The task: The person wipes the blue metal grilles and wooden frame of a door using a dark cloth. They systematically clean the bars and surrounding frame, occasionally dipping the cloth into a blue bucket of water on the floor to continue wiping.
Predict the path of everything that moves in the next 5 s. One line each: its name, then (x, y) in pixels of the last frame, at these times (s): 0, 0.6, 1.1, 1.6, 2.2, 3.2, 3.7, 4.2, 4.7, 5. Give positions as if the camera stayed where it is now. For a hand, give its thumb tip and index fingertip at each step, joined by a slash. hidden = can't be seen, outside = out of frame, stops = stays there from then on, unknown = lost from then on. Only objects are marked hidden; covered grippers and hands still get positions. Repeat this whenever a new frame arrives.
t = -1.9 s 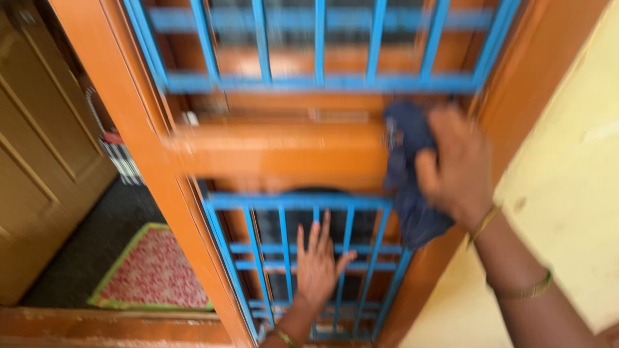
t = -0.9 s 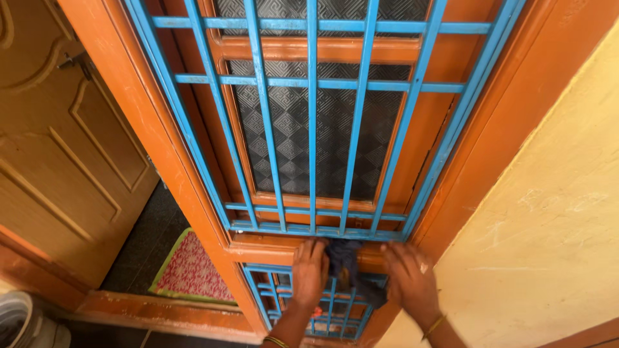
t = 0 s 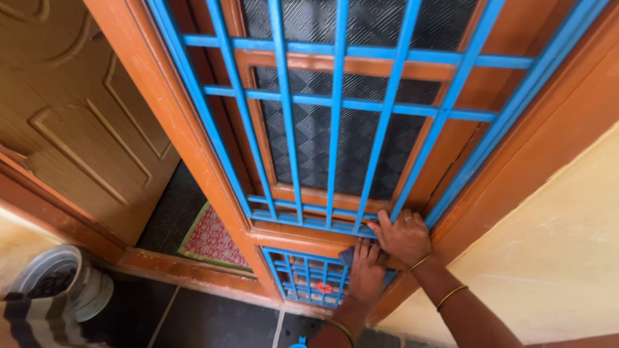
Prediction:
dark blue cloth: (354, 257) (317, 264) (265, 243) (368, 260) (288, 257) (305, 254) (301, 257) (264, 251) (331, 282) (259, 252)
left hand: (380, 262)/(385, 244) (345, 259)/(346, 236) (292, 248)/(300, 230) (378, 261)/(385, 243) (314, 237)/(315, 230) (299, 260)/(298, 238) (301, 263)/(297, 241) (270, 252)/(261, 234) (308, 265)/(309, 245) (260, 257)/(256, 237)
right hand: (369, 221)/(387, 219) (377, 221)/(394, 217) (377, 222)/(396, 222) stops

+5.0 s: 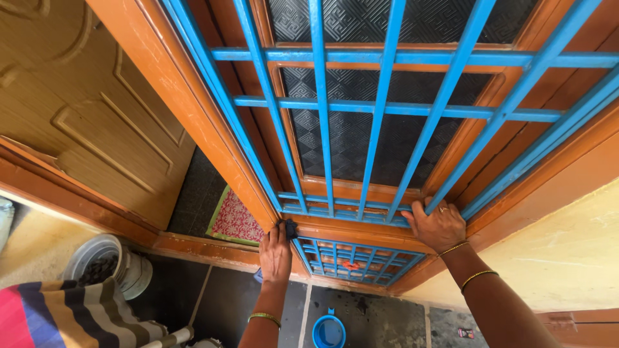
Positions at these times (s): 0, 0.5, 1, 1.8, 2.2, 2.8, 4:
dark blue cloth: (282, 238) (348, 264) (304, 251) (372, 246) (359, 238) (426, 252) (412, 252)
left hand: (284, 242)/(279, 223) (327, 251)/(321, 227) (298, 242)/(285, 224) (365, 235)/(360, 221) (343, 239)/(333, 219) (338, 235)/(335, 228) (336, 229)/(333, 221)
right hand: (402, 211)/(422, 210) (402, 211)/(422, 210) (403, 213)/(423, 210) (384, 270)/(391, 243) (349, 250)/(345, 229) (425, 259)/(431, 236) (425, 271)/(423, 245)

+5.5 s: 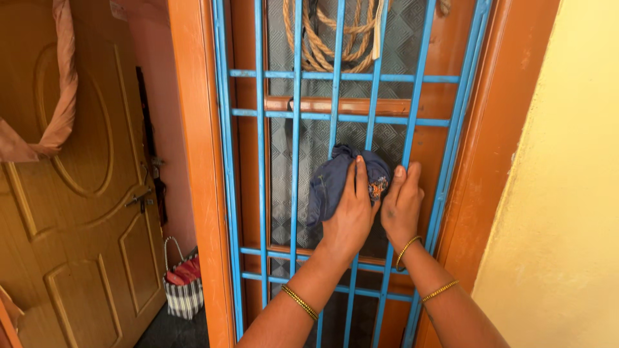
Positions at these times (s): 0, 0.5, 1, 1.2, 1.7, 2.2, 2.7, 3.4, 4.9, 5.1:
dark blue cloth: (342, 184) (318, 214) (315, 229) (320, 247) (319, 189) (317, 286) (328, 235) (319, 290) (296, 180) (291, 240)
left hand: (376, 196)/(359, 161) (344, 206)/(337, 188) (338, 244)/(342, 220) (339, 254)/(350, 234) (357, 177)/(327, 143) (329, 296)/(340, 263) (342, 235)/(303, 205) (330, 292)/(331, 269) (307, 175)/(292, 160) (305, 235)/(293, 220)

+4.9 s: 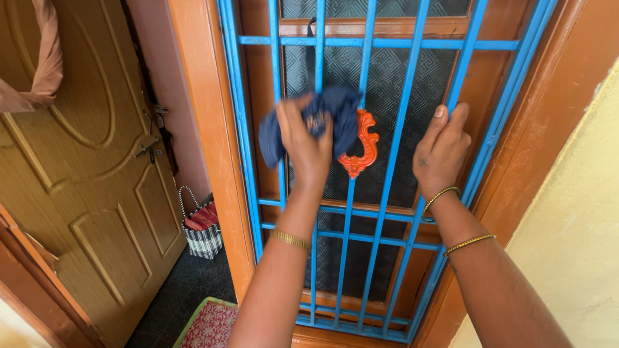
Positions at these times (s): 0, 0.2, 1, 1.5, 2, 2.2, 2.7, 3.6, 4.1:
dark blue cloth: (313, 124) (308, 190) (322, 76) (308, 187) (298, 167) (259, 70) (278, 203) (279, 122) (282, 212)
left hand: (326, 118)/(309, 100) (324, 184)/(311, 169) (326, 55)/(309, 37) (324, 185)/(313, 173) (292, 161)/(277, 143) (275, 58)/(248, 38) (288, 202)/(277, 186) (287, 114)/(270, 97) (289, 219)/(280, 203)

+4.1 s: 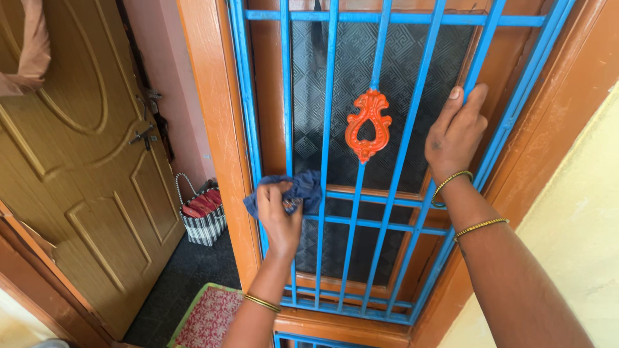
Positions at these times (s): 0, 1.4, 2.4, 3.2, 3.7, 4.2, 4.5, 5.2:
dark blue cloth: (290, 194) (313, 189) (438, 64) (431, 124) (427, 158) (496, 20) (439, 145) (465, 55)
left hand: (298, 201)/(288, 185) (335, 198)/(320, 175) (372, 93)/(361, 59) (376, 96)/(362, 94) (370, 97)/(361, 96) stops
right hand: (457, 88)/(460, 98) (458, 91)/(460, 102) (400, 69)/(411, 30) unknown

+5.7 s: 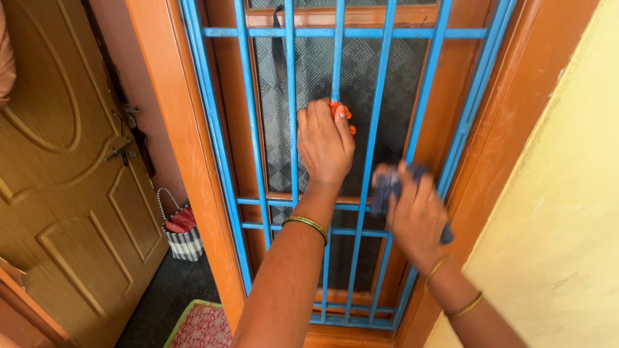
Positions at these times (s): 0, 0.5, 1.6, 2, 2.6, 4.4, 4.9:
dark blue cloth: (404, 195) (423, 91) (407, 161) (407, 196) (404, 175) (468, 164) (481, 106)
right hand: (394, 188)/(407, 158) (411, 92)/(453, 65) (399, 156)/(438, 137) (393, 186)/(422, 167) (395, 171)/(432, 151) (449, 165)/(467, 131) (469, 107)/(492, 58)

